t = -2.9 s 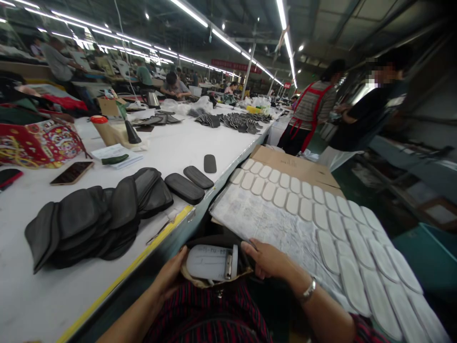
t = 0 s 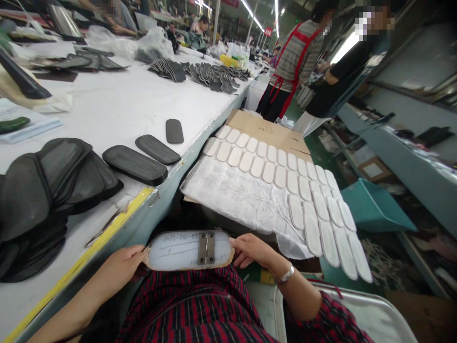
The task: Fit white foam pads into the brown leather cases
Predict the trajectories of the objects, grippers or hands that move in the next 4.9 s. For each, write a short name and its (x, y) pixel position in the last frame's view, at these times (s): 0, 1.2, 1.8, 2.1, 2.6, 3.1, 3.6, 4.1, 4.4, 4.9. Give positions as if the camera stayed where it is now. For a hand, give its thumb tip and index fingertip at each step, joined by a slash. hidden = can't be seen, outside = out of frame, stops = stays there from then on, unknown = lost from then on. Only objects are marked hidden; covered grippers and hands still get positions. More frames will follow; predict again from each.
brown leather case on a hinged mold: (189, 251) (196, 252) (199, 248) (193, 249) (192, 250) (196, 250) (198, 250) (195, 251) (190, 250) (190, 251)

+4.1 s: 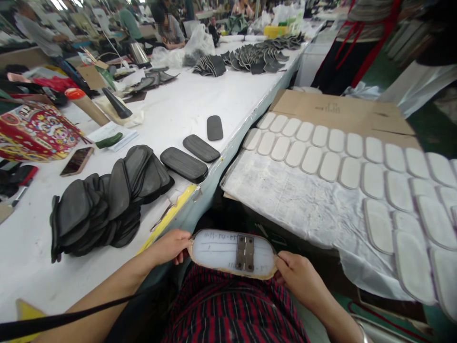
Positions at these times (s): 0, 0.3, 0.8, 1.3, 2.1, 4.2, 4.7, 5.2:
brown leather case on a hinged mold: (233, 253) (224, 251) (227, 251) (232, 247) (229, 242) hidden hidden (232, 236)
white oval foam pad: (408, 225) (408, 225) (408, 225) (408, 225) (408, 225) (408, 225) (419, 238) (262, 227)
white oval foam pad: (414, 267) (414, 267) (414, 267) (414, 267) (414, 267) (416, 265) (417, 268) (323, 265)
left hand: (195, 242)/(189, 249) (195, 243)/(191, 251) (196, 242)/(194, 251) (199, 237)/(197, 238) (205, 240)/(206, 225) unknown
right hand: (278, 258)/(281, 274) (278, 252)/(278, 269) (277, 257)/(278, 270) (272, 253)/(276, 258) (271, 245)/(270, 240) (406, 275)/(400, 275) (420, 285)/(414, 285) (389, 300)/(387, 289)

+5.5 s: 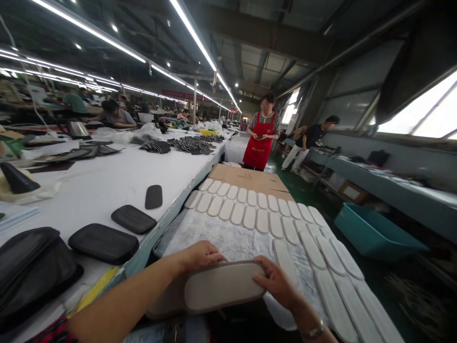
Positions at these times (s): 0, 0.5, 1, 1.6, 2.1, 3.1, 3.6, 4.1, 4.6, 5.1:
brown leather case on a hinged mold: (168, 333) (168, 333) (168, 333) (168, 333) outside outside outside outside outside outside
white oval foam pad: (171, 295) (172, 251) (203, 239) (171, 326) outside outside outside outside stops
white oval foam pad: (224, 286) (246, 251) (244, 263) stops
left hand: (226, 257)/(211, 265) (189, 217)/(181, 226) (189, 210)/(192, 219) (123, 332)/(137, 306) outside outside outside outside outside outside
right hand: (251, 277)/(249, 271) (259, 260)/(261, 254) (208, 268)/(225, 236) outside/(189, 293) outside/(165, 334) outside/(162, 332) (183, 342)/(184, 292) (227, 302)/(225, 294) (217, 318)/(220, 325) (209, 334)/(214, 342)

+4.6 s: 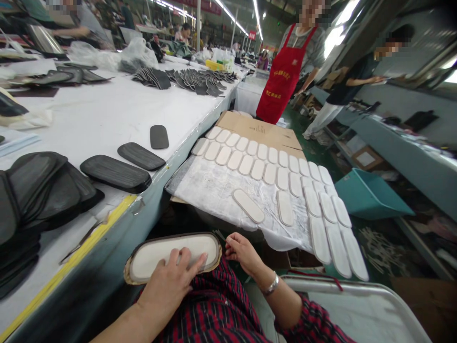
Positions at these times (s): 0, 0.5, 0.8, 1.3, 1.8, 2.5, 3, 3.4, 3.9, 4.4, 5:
brown leather case on a hinged mold: (173, 259) (173, 260) (170, 259) (175, 259) (173, 261) (182, 265) (175, 261) (176, 264) (175, 265) (187, 261) (172, 268)
white oval foam pad: (174, 257) (174, 258) (171, 257) (173, 257) (173, 257) (183, 259) (175, 256) (175, 259) (175, 261) (188, 258) (171, 265)
left hand: (184, 284)/(206, 256) (184, 301)/(207, 256) (193, 304)/(207, 254) (125, 257)/(126, 264) (135, 254)/(137, 246) (197, 242)/(201, 244) (162, 247)/(173, 239) (149, 249)/(160, 243) (148, 252)/(159, 247) (176, 261)/(182, 246) (188, 281)/(191, 273)
right hand: (226, 238)/(228, 243) (220, 247)/(223, 252) (214, 247)/(221, 250) (214, 246)/(221, 251) (214, 243)/(222, 244) (202, 233)/(195, 240) (184, 235)/(172, 241) (163, 240)/(153, 245) (177, 243)/(169, 245) (185, 235)/(180, 236) (207, 271)/(204, 274)

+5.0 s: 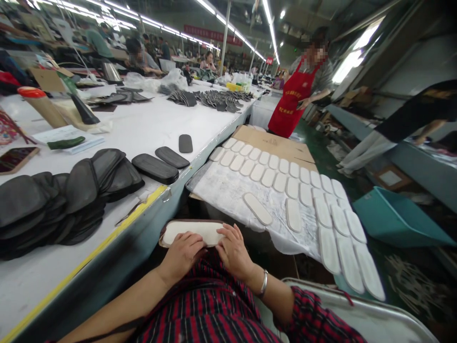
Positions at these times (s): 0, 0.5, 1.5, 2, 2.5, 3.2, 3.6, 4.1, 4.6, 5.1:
brown leather case on a hinged mold: (194, 236) (199, 235) (184, 232) (195, 246) (193, 244) (193, 235) (192, 233) (192, 236) (196, 234) (191, 232)
white oval foam pad: (194, 233) (199, 233) (181, 230) (195, 244) (193, 242) (193, 233) (193, 232) (192, 234) (196, 232) (192, 230)
yellow Y-shaped plastic tool: hidden outside outside outside (153, 221) (232, 235) (230, 239) (228, 246) (234, 247) (230, 246)
left hand: (205, 251)/(207, 247) (192, 240)/(185, 214) (174, 237)/(166, 222) outside (142, 298)/(163, 284) (218, 246)/(218, 220) (215, 250)/(215, 214) (215, 254)/(219, 220) (214, 252)/(218, 212) (218, 252)/(220, 207)
right hand: (220, 246)/(217, 248) (215, 246)/(216, 217) (173, 248)/(180, 214) (211, 221)/(212, 204) (174, 243)/(158, 263) (231, 221)/(238, 230) (229, 216)/(233, 225) (226, 218)/(229, 228) (236, 226)/(239, 235) (233, 226)/(233, 234)

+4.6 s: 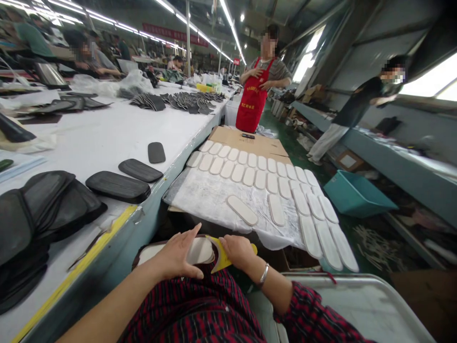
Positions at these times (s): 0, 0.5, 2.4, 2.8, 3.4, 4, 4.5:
yellow Y-shaped plastic tool: (224, 255) (219, 253) (214, 229) (178, 239) (176, 248) (225, 244) (196, 294)
left hand: (199, 274)/(200, 226) (204, 271)/(201, 221) (109, 254)/(109, 240) (117, 260)/(148, 245) (134, 258)/(149, 248) (156, 243)/(161, 246) (119, 258)/(145, 243)
right hand: (221, 238)/(226, 246) (217, 238)/(219, 246) (206, 219)/(212, 227) (152, 233)/(165, 233) (143, 251)/(156, 245) (213, 245)/(215, 245) (171, 293)/(179, 294)

